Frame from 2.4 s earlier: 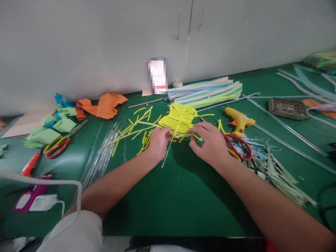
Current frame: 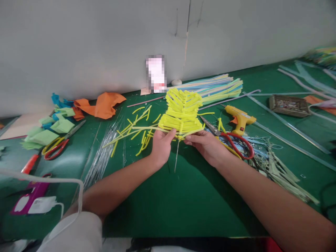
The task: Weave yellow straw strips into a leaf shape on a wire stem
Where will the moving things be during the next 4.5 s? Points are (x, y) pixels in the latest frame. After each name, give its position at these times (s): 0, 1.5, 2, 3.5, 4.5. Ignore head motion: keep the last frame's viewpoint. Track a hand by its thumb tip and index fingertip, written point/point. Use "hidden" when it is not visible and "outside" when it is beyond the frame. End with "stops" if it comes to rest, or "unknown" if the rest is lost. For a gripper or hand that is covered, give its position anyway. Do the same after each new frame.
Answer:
yellow woven leaf on wire stem: (182, 113) (183, 113) (184, 112) (182, 112) (189, 113)
left hand: (176, 127)/(172, 116) (178, 127)/(172, 114) (185, 133)/(183, 127) (184, 131)/(182, 125) (181, 130)/(179, 127)
right hand: (182, 137)/(181, 131) (182, 134)/(181, 131) (182, 135)/(181, 129) (187, 129)/(187, 132) (188, 130)/(189, 127)

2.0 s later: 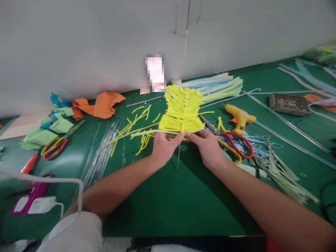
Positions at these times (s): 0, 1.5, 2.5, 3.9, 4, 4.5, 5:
yellow woven leaf on wire stem: (183, 111) (181, 111) (189, 112) (192, 107) stops
left hand: (185, 132)/(183, 126) (183, 130)/(182, 125) (181, 129)/(179, 126) (182, 130)/(180, 127) (179, 127)/(176, 123) (170, 124)/(163, 123) (170, 126)/(167, 125)
right hand: (181, 134)/(181, 128) (187, 128)/(186, 131) (188, 129)/(188, 127) (188, 127)/(188, 127) (190, 126)/(190, 126) (191, 127)/(193, 128) (190, 127)/(191, 129)

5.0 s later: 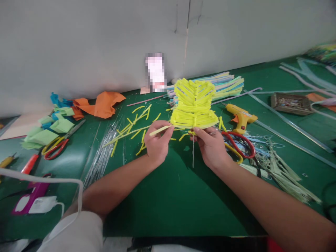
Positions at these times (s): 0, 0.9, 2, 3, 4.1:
yellow woven leaf on wire stem: (195, 105) (197, 104) (197, 104) (197, 102) (188, 108)
left hand: (171, 125)/(167, 125) (170, 122)/(167, 120) (169, 122)/(170, 123) (173, 121)/(169, 125) (184, 128)/(181, 124)

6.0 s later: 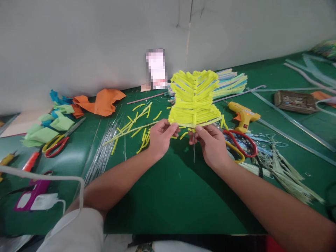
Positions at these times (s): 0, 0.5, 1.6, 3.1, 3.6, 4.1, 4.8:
yellow woven leaf on wire stem: (195, 100) (189, 103) (188, 105) (180, 129) (183, 132) (182, 132) (178, 129)
yellow hot glue gun: (244, 115) (244, 115) (244, 115) (244, 115) (244, 115) (254, 100) (197, 127)
left hand: (176, 122)/(174, 127) (186, 127)/(185, 124) (187, 128)/(185, 130) (170, 124)/(166, 121) (178, 131)/(179, 133) (177, 130)/(178, 132) (171, 148)/(174, 145)
right hand: (193, 125)/(194, 132) (188, 129)/(188, 129) (190, 128)/(190, 132) (208, 120)/(217, 128) (231, 119)/(249, 122) (247, 109)/(257, 106) (188, 136)/(187, 133)

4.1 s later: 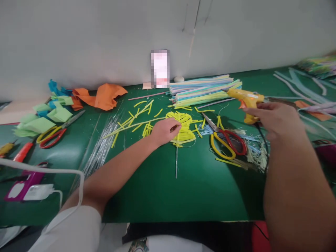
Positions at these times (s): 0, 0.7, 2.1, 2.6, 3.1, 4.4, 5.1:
yellow hot glue gun: (248, 102) (199, 119) (199, 118) (209, 125) hidden (196, 131) (196, 131)
left hand: (177, 126)/(178, 128) (171, 143)/(173, 141) (164, 141)/(166, 140) (165, 139)/(166, 139) stops
right hand: (240, 110)/(249, 108) (188, 131)/(187, 129) (197, 127)/(197, 133) (202, 136)/(209, 144) unknown

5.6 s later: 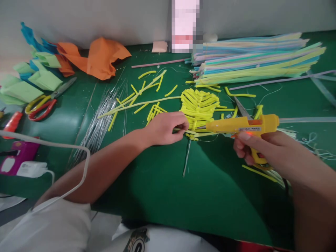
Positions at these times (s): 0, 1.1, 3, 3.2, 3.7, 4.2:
yellow hot glue gun: (248, 128) (248, 127) (250, 128) (252, 128) (255, 124) (247, 128)
left hand: (178, 131)/(182, 132) (171, 128)/(188, 123) (184, 131)/(191, 135) (184, 131)/(190, 135) (196, 141)/(189, 134) (192, 139)/(190, 134)
right hand: (234, 132)/(239, 152) (235, 130)/(238, 150) (237, 130)/(237, 148) (237, 132)/(235, 146) (239, 127)/(233, 141) (233, 134)/(230, 147)

